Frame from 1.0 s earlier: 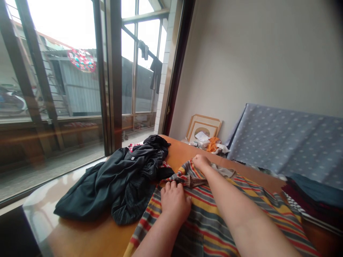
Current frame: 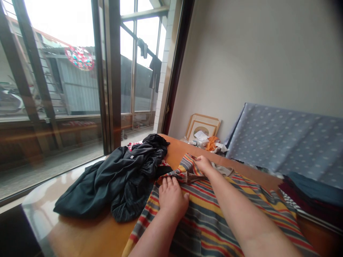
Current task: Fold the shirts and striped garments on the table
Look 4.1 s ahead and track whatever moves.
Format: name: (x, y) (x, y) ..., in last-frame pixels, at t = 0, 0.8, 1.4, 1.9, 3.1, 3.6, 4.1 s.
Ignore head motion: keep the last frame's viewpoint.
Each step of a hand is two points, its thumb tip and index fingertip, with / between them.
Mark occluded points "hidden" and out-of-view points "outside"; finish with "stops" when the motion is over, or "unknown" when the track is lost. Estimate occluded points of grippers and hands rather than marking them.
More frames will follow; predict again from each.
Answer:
multicolored striped shirt: (215, 216) (212, 221) (211, 223) (213, 231) (235, 256) (222, 233) hidden
left hand: (187, 194)/(174, 178) (178, 184)/(177, 181) (183, 188)/(180, 186) (185, 191)/(180, 189) (187, 191)/(181, 186) (188, 190)/(179, 188) unknown
right hand: (194, 162)/(195, 162) (183, 187)/(183, 185) (199, 192)/(193, 187) (226, 219)/(221, 213) outside unknown

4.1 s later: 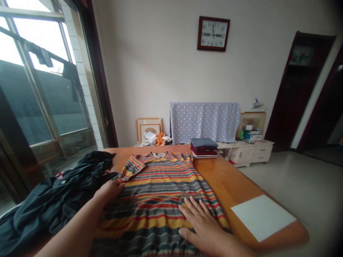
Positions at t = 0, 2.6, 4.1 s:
right hand: (181, 236)/(179, 207) (193, 156)/(194, 159) (187, 165)/(185, 163)

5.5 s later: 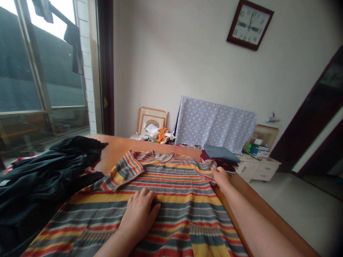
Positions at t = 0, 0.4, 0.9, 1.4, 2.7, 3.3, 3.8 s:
multicolored striped shirt: (158, 203) (158, 203) (159, 204) (158, 202) (159, 204) (157, 210) (155, 213)
right hand: (211, 167)/(214, 172) (203, 165)/(202, 172) (196, 188)/(196, 187) (197, 169)/(195, 172) (184, 170)/(186, 166) (208, 205)/(202, 195) outside/(225, 230)

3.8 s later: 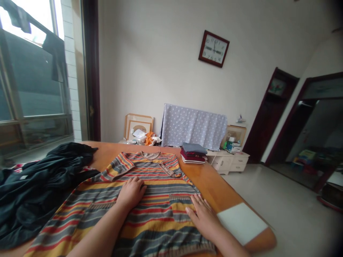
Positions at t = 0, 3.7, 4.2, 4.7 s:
right hand: (188, 209)/(191, 196) (230, 246)/(224, 238) (212, 242)/outside (217, 242)/(226, 256)

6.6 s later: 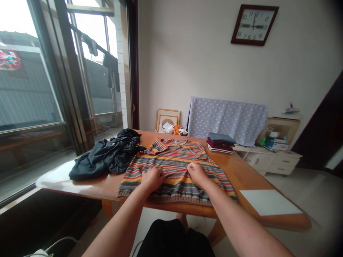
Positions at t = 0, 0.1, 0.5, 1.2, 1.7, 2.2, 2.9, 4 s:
left hand: (163, 176)/(162, 179) (162, 175)/(161, 178) (155, 171)/(155, 174) (150, 175)/(149, 176) (149, 173)/(149, 176) (144, 169)/(145, 169) (121, 183)/(121, 184) (151, 178)/(151, 180)
right hand: (190, 169)/(189, 171) (190, 169)/(189, 171) (186, 168)/(185, 169) (172, 164)/(170, 164) (161, 170)/(159, 168) (160, 170)/(158, 169) (144, 168)/(142, 170) (176, 170)/(176, 174)

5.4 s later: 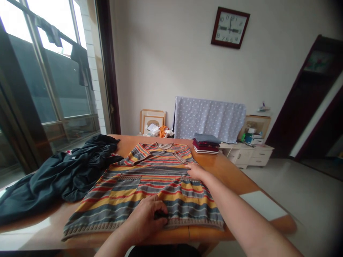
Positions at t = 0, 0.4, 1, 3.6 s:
left hand: (164, 223)/(166, 217) (165, 220)/(167, 217) (164, 196)/(166, 196) (150, 172)/(150, 173)
right hand: (188, 172)/(185, 171) (197, 172)/(196, 174) (193, 172)/(194, 176) (150, 149)/(149, 149)

